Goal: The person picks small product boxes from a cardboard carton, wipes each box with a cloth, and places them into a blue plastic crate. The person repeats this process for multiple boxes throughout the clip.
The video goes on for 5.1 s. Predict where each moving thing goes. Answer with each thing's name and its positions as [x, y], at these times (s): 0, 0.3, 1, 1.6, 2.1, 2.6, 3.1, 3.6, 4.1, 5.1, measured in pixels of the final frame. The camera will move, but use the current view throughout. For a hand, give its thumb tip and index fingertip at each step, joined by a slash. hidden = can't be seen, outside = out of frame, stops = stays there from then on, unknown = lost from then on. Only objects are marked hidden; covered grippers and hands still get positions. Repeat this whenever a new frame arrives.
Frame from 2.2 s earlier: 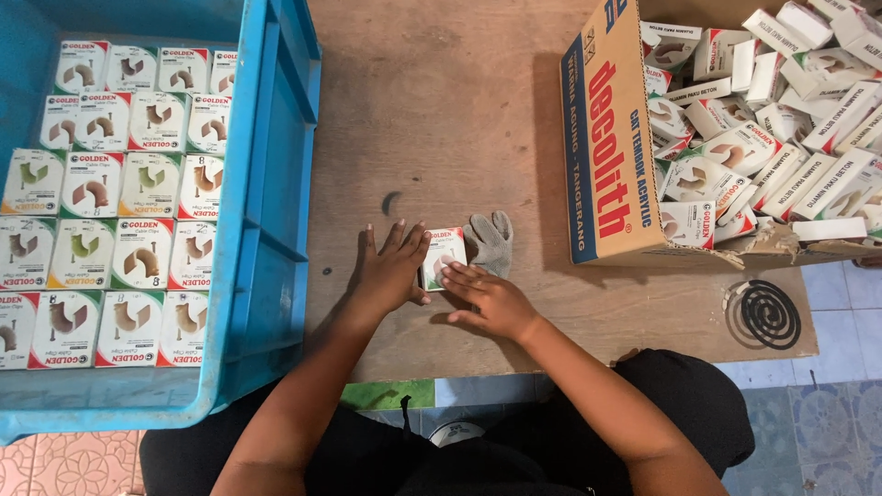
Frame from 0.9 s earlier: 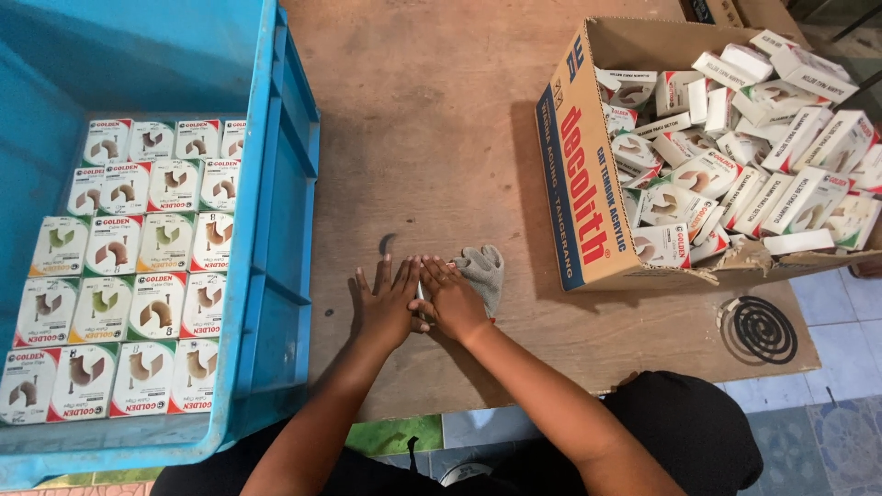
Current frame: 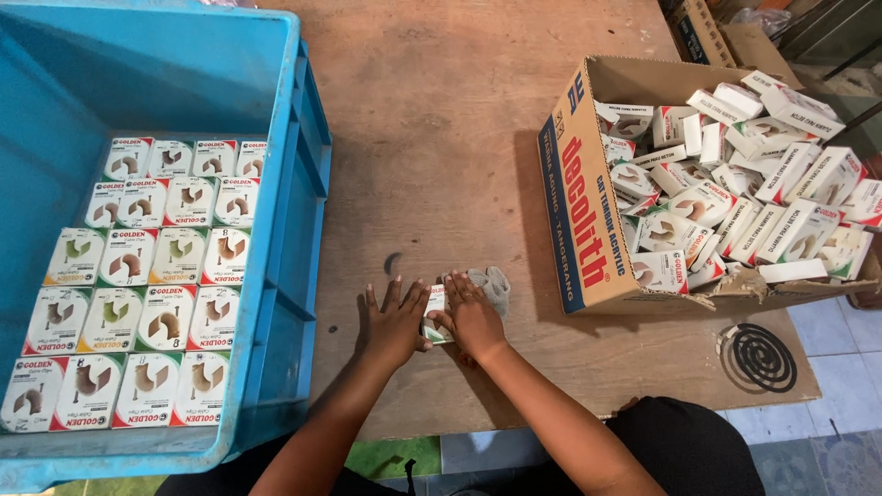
left hand: [433, 346]/[425, 287] [435, 346]/[427, 287] [431, 353]/[428, 291] [435, 351]/[428, 290] [435, 350]/[427, 285] [439, 350]/[430, 291] [438, 347]/[436, 298] [431, 333]/[438, 287] [446, 335]/[447, 316] [442, 356]/[442, 321]
right hand: [428, 313]/[447, 279] [440, 386]/[445, 330] [424, 364]/[425, 320] [445, 364]/[438, 334] [427, 321]/[442, 282] [432, 347]/[447, 299] [448, 348]/[446, 272] [452, 332]/[439, 279] [466, 311]/[451, 301] [450, 350]/[447, 329]

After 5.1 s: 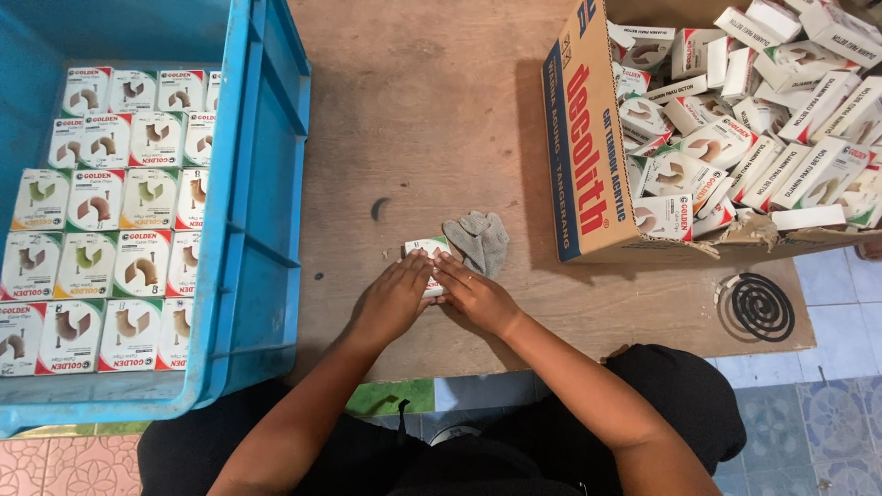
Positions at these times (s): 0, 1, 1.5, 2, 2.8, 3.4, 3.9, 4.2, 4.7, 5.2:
left hand: [429, 302]/[429, 267] [424, 300]/[423, 262] [427, 297]/[425, 258] [426, 295]/[424, 259] [422, 296]/[425, 268] [423, 296]/[425, 268] [421, 292]/[416, 246] [419, 294]/[412, 235] [419, 296]/[412, 240] [411, 294]/[411, 247]
right hand: [436, 296]/[433, 275] [462, 252]/[452, 237] [458, 267]/[434, 251] [457, 291]/[433, 276] [423, 283]/[430, 246] [424, 276]/[431, 243] [422, 293]/[430, 253] [423, 291]/[429, 252] [431, 302]/[429, 269] [412, 311]/[410, 279]

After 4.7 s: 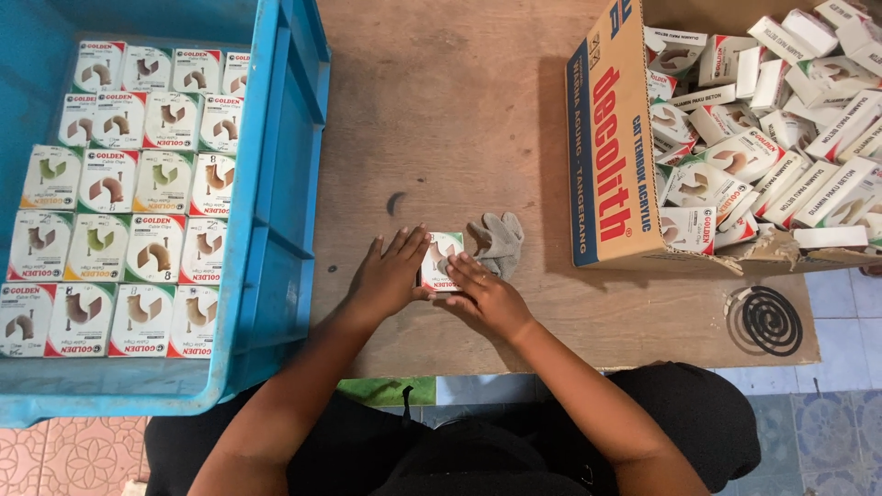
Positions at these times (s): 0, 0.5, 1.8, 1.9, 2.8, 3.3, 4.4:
right hand: [445, 302]/[445, 268] [426, 310]/[425, 277] [406, 312]/[421, 259] [409, 293]/[422, 249] [422, 289]/[435, 243] [430, 280]/[438, 238] [427, 278]/[442, 236]

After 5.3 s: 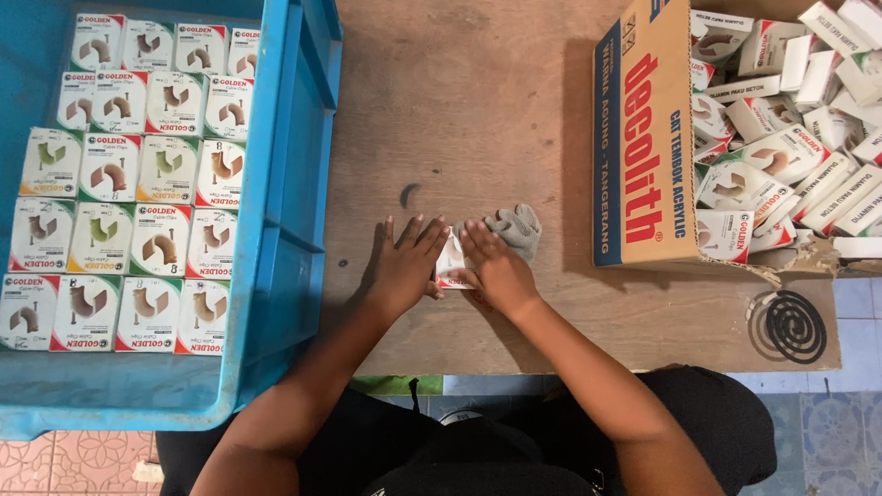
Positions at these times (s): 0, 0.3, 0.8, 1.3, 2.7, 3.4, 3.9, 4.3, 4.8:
right hand: [450, 273]/[460, 233] [445, 325]/[453, 275] [454, 325]/[456, 284] [473, 307]/[467, 284] [423, 275]/[444, 230] [448, 288]/[456, 248] [451, 289]/[463, 249] [447, 328]/[460, 275] [458, 322]/[460, 284]

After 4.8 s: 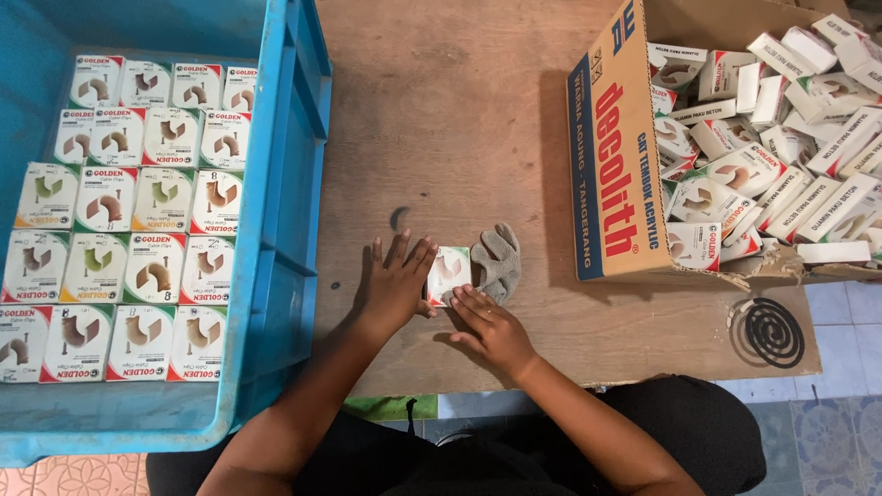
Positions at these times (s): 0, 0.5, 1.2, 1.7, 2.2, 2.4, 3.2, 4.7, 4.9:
right hand: [449, 339]/[450, 302] [452, 328]/[447, 303] [422, 292]/[433, 251] [411, 304]/[426, 259] [424, 308]/[436, 264] [433, 284]/[451, 244] [436, 341]/[441, 294] [422, 317]/[425, 273] [431, 298]/[441, 256]

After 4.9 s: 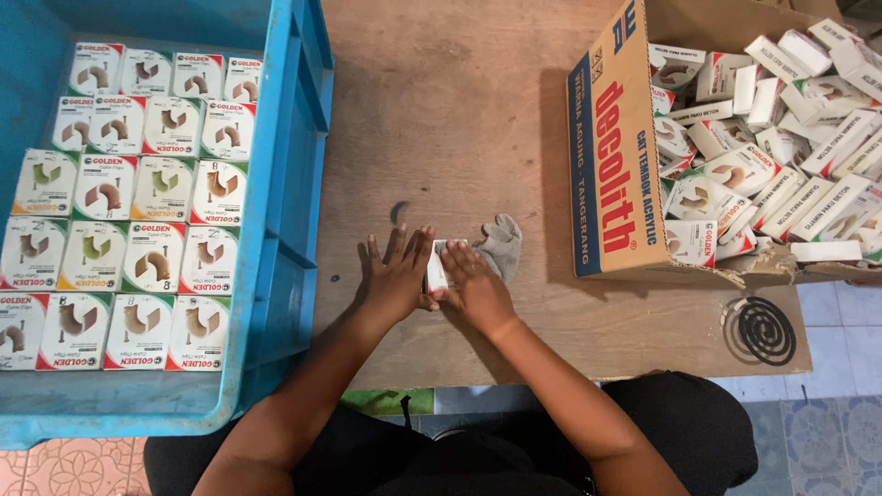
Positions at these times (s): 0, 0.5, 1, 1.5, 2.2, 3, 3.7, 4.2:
right hand: [431, 292]/[441, 250] [425, 318]/[431, 271] [425, 298]/[435, 254] [441, 339]/[446, 290] [421, 295]/[429, 256] [441, 279]/[445, 243] [444, 276]/[452, 239] [432, 301]/[442, 257]

